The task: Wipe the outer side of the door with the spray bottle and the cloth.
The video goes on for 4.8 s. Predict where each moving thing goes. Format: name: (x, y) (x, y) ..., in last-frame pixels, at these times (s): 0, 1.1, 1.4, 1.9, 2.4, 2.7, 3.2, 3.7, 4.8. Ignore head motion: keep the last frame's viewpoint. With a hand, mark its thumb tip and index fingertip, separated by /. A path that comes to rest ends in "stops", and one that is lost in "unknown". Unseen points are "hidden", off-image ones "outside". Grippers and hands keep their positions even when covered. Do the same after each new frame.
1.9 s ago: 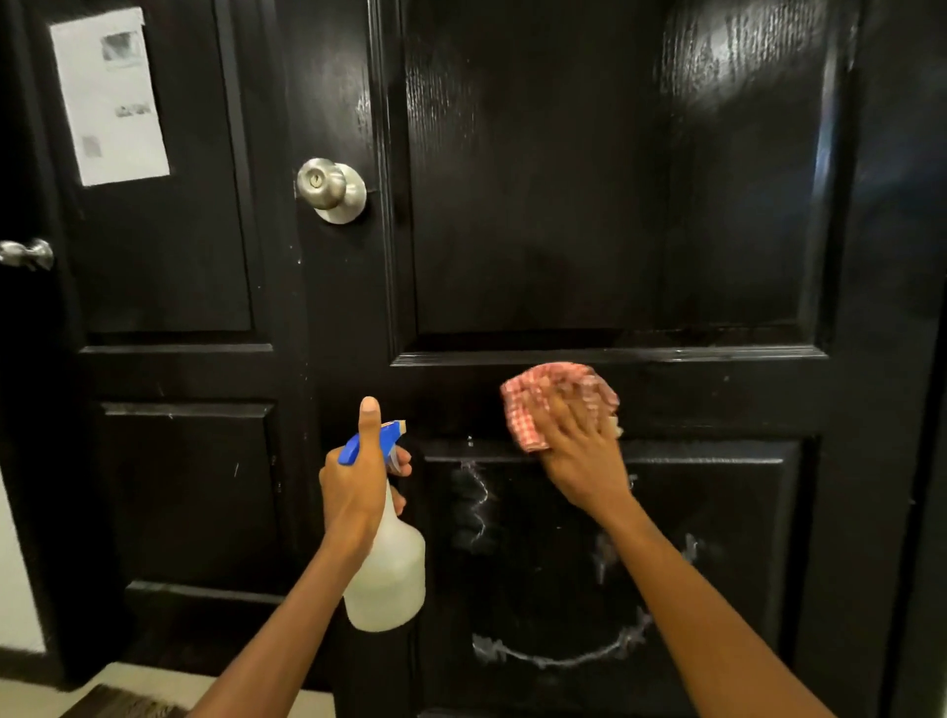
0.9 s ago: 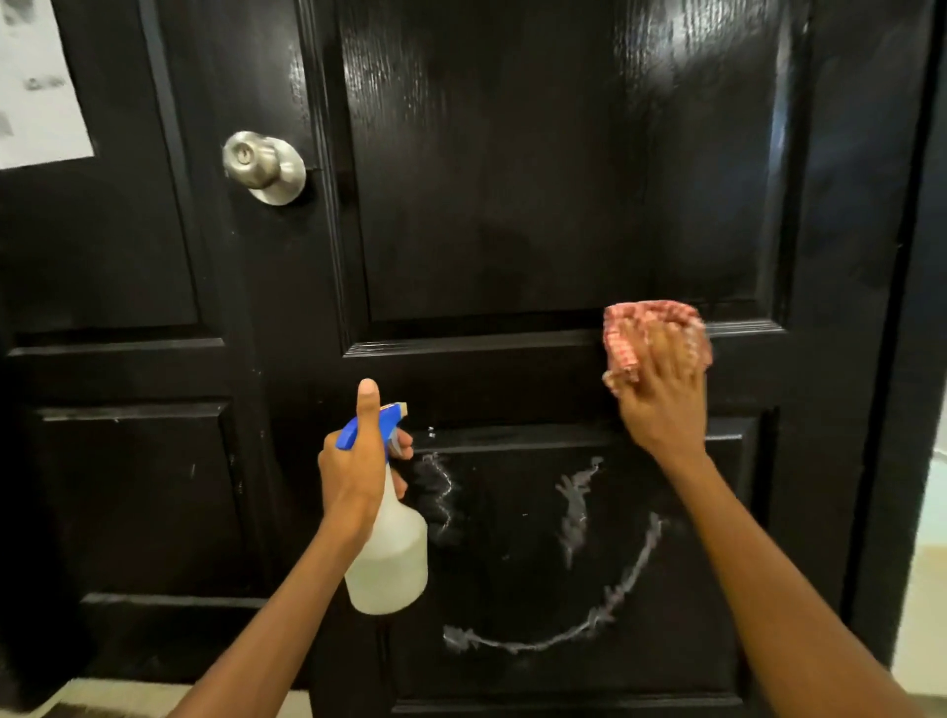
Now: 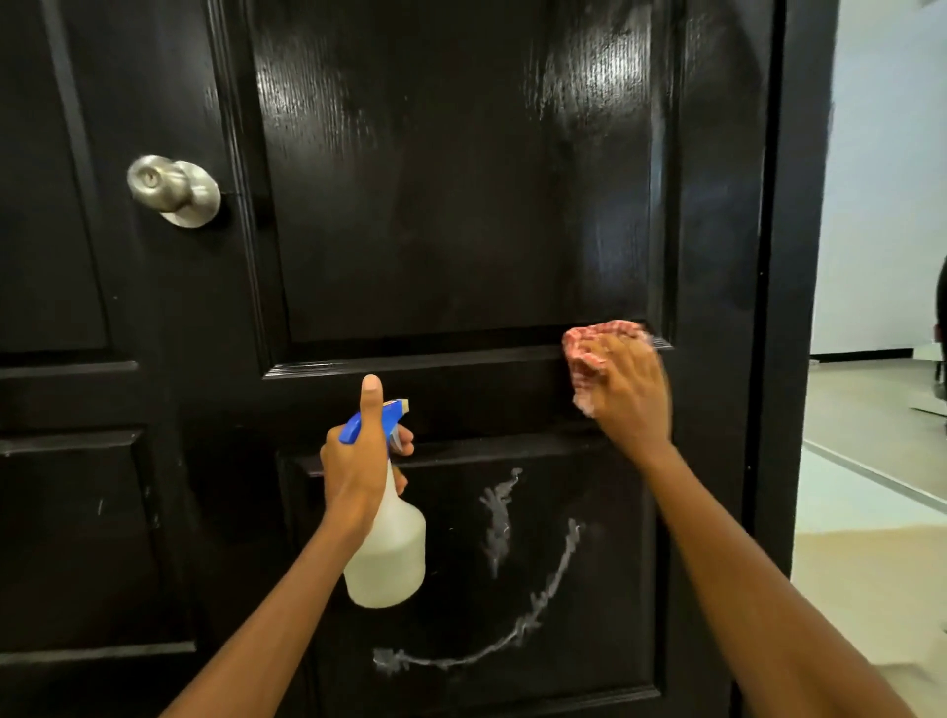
white spray bottle with blue trigger head: (385, 529) (575, 441) (582, 462) (599, 473) (587, 500) (549, 516) (515, 549) (537, 562) (311, 665)
red and white checkered cloth: (608, 361) (698, 223) (710, 382) (738, 294) (736, 373) (640, 392) (710, 413) (606, 451) (376, 475)
left hand: (371, 382)/(409, 439) (577, 303)/(594, 369) (582, 322)/(598, 388) (594, 337)/(614, 400) (580, 366)/(601, 427) (533, 389)/(556, 431) (492, 426)/(519, 469) (517, 440)/(541, 481) (266, 531)/(308, 560)
right hand: (590, 379)/(592, 344) (659, 245)/(679, 193) (672, 400)/(710, 361) (695, 298)/(749, 263) (700, 363)/(751, 350) (611, 421)/(621, 376) (679, 421)/(715, 388) (606, 487)/(584, 442) (373, 518)/(340, 474)

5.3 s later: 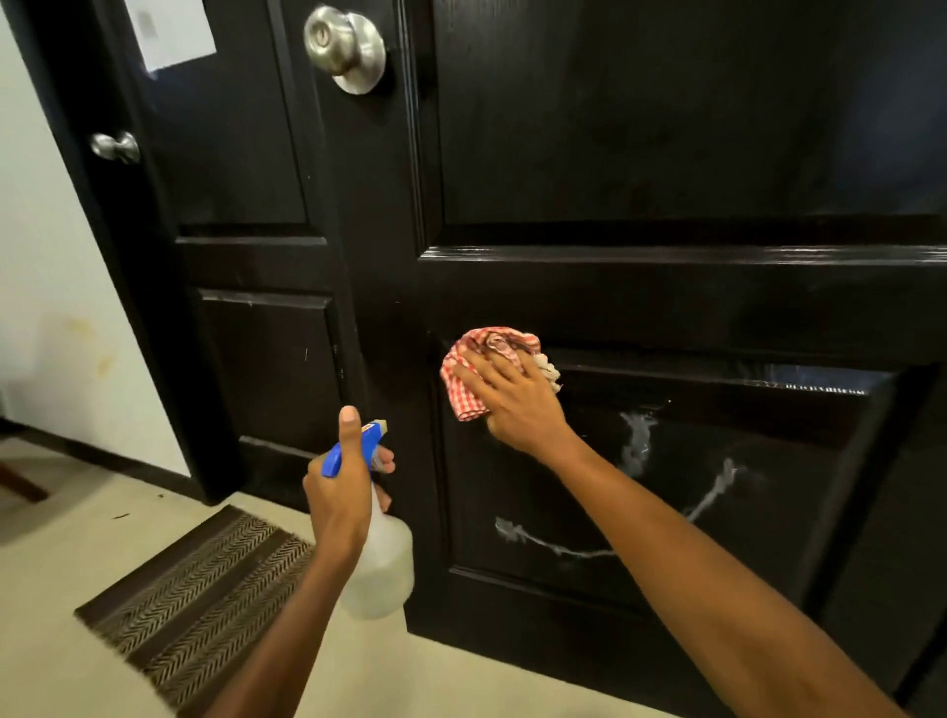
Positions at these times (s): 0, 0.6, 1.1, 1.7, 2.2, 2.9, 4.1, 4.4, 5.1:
white spray bottle with blue trigger head: (379, 542) (400, 513) (378, 553) (330, 559) (311, 569) (325, 603) (334, 698) (333, 702) (359, 696)
red and white checkered cloth: (496, 370) (563, 386) (447, 366) (439, 373) (422, 522) (409, 501) (416, 621) (480, 643) (482, 605)
left hand: (347, 416)/(388, 457) (379, 387)/(413, 439) (346, 443)/(379, 474) (301, 443)/(339, 476) (285, 466)/(322, 494) (310, 515)/(342, 534) (340, 603)/(361, 635) (339, 604)/(364, 623) (358, 589)/(386, 614)
right hand: (501, 414)/(464, 368) (535, 422)/(532, 367) (429, 401)/(412, 354) (436, 406)/(405, 365) (435, 546)/(400, 528) (411, 524)/(382, 495) (414, 649)/(394, 620) (508, 681)/(482, 660) (503, 638)/(470, 611)

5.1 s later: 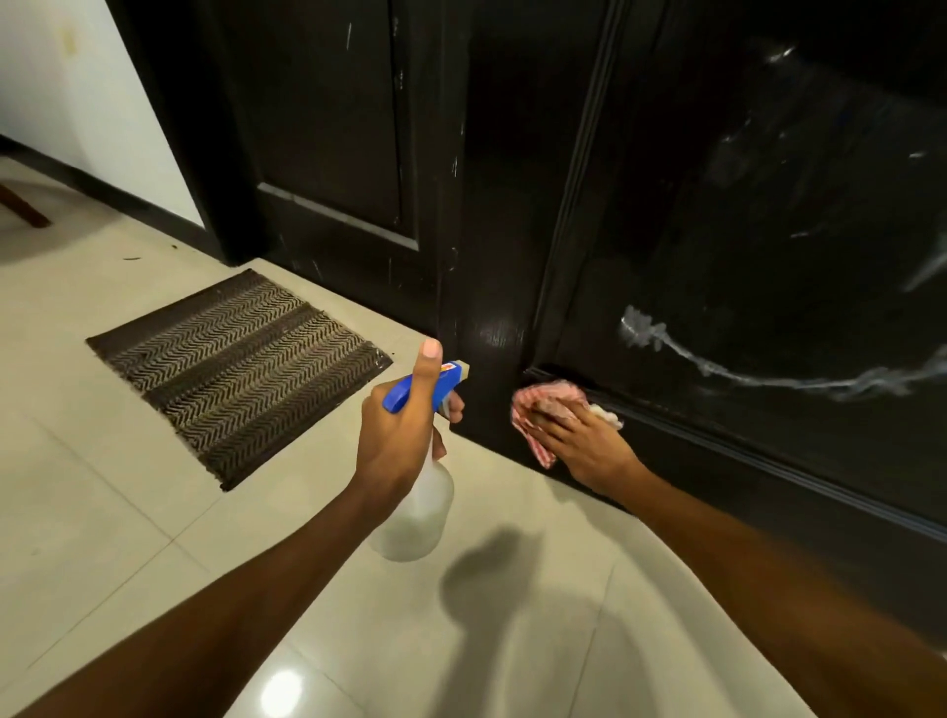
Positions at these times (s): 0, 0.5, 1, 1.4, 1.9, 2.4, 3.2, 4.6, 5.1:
white spray bottle with blue trigger head: (420, 486) (427, 467) (481, 374) (488, 388) (495, 451) (644, 354) (751, 366) (659, 518) (634, 586)
red and white checkered cloth: (555, 417) (554, 376) (637, 168) (648, 148) (572, 382) (825, 114) (765, 199) (934, 290) (669, 416)
left hand: (430, 348)/(463, 393) (431, 314)/(465, 373) (508, 137)/(538, 256) (502, 175)/(532, 262) (512, 248)/(538, 335) outside/(720, 155) outside/(788, 186) (730, 304)/(686, 401) (687, 376)/(659, 458)
right hand: (575, 457)/(537, 421) (548, 402)/(518, 365) (642, 228)/(595, 159) (616, 209)/(598, 127) (579, 411)/(536, 386) (808, 202)/(773, 105) (751, 277)/(713, 200) (828, 322)/(894, 245) (660, 466)/(627, 422)

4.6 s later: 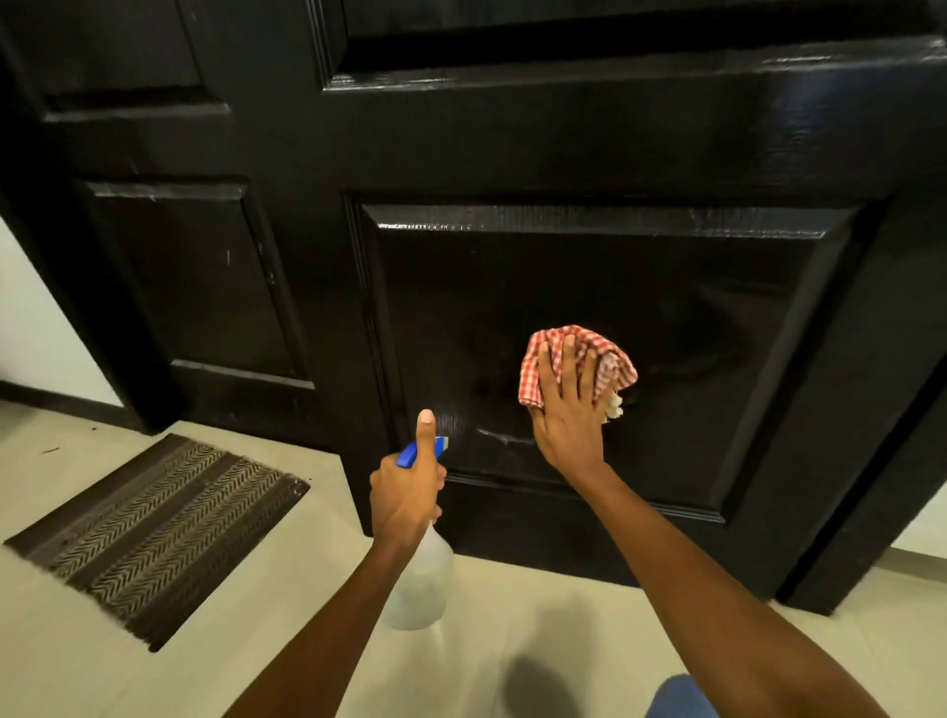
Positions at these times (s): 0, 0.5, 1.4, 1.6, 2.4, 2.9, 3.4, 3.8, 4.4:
white spray bottle with blue trigger head: (423, 551) (414, 600) (499, 576) (514, 580) (613, 504) (600, 571) (601, 543) (576, 579) (551, 575)
red and white checkered cloth: (576, 370) (502, 478) (572, 461) (578, 487) (772, 299) (705, 504) (749, 406) (702, 510) (621, 518)
left hand: (427, 417)/(442, 472) (416, 461)/(436, 513) (484, 450)/(512, 485) (497, 456)/(523, 492) (600, 372)/(621, 427) (597, 456)/(613, 505) (592, 435)/(613, 481) (567, 470)/(589, 514) (541, 473)/(564, 511)
right hand: (534, 399)/(548, 350) (503, 518)/(474, 490) (583, 501)/(541, 471) (594, 518)/(557, 497) (705, 331)/(763, 283) (676, 478)/(726, 486) (690, 404)/(753, 382) (670, 483)/(715, 490) (601, 556)/(592, 516)

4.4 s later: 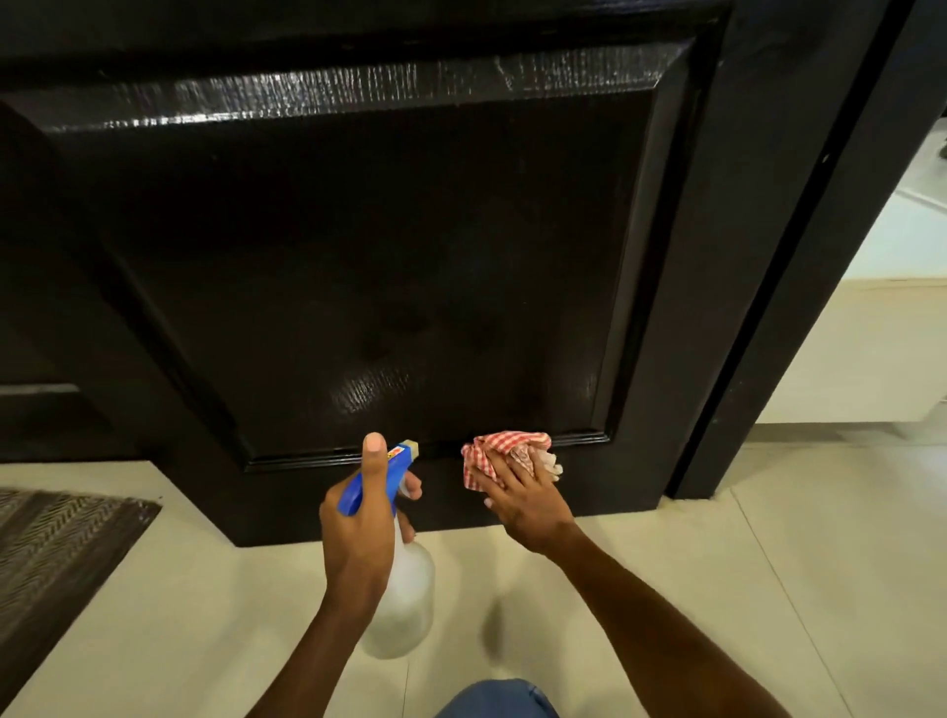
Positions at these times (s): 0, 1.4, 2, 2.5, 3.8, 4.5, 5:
white spray bottle with blue trigger head: (400, 570) (498, 511) (592, 413) (575, 443) (560, 364) (488, 525) (495, 579)
red and white checkered cloth: (509, 459) (634, 358) (755, 267) (727, 304) (826, 116) (658, 406) (639, 481)
left hand: (369, 447)/(416, 483) (485, 379)/(516, 432) (596, 250)/(612, 326) (573, 285)/(596, 357) (571, 141)/(601, 256) (509, 409)/(526, 462) (512, 469)/(516, 519)
right hand: (493, 504)/(479, 464) (596, 380)/(620, 337) (710, 260)/(781, 241) (697, 272)/(763, 269) (772, 110)/(854, 81) (652, 385)/(696, 394) (648, 470)/(677, 475)

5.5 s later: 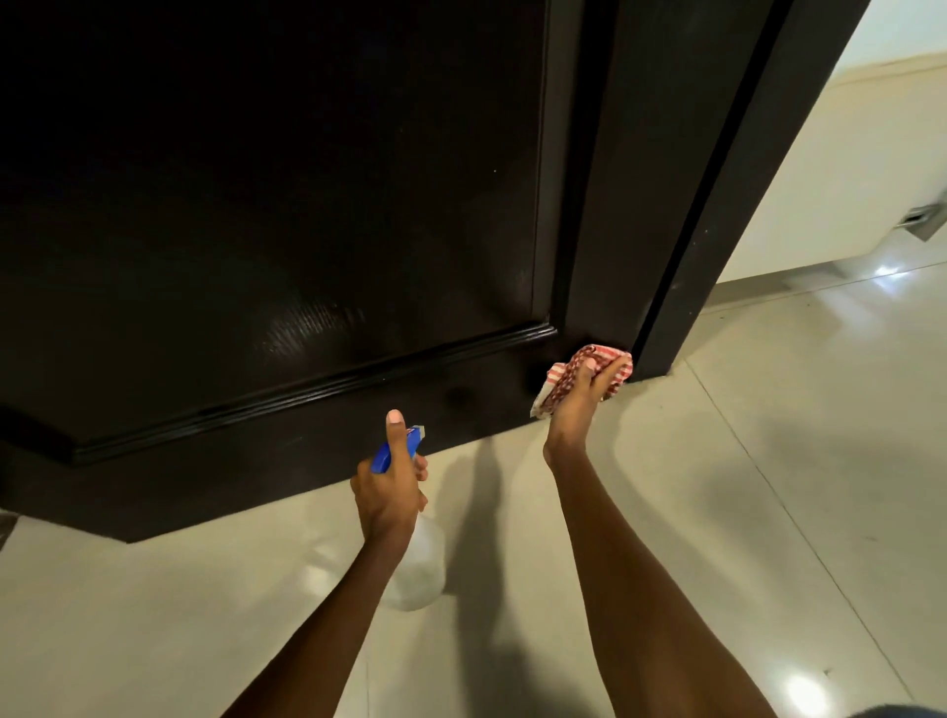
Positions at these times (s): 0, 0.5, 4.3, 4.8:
white spray bottle with blue trigger head: (414, 539) (333, 601) (126, 681) outside
red and white checkered cloth: (586, 376) (413, 406) (348, 430) (261, 439)
left hand: (394, 414)/(423, 460) (288, 483)/(331, 511) (65, 564)/(145, 563) outside/(34, 593)
right hand: (592, 361)/(626, 361) (372, 419)/(420, 385) (326, 423)/(390, 414) (266, 480)/(228, 439)

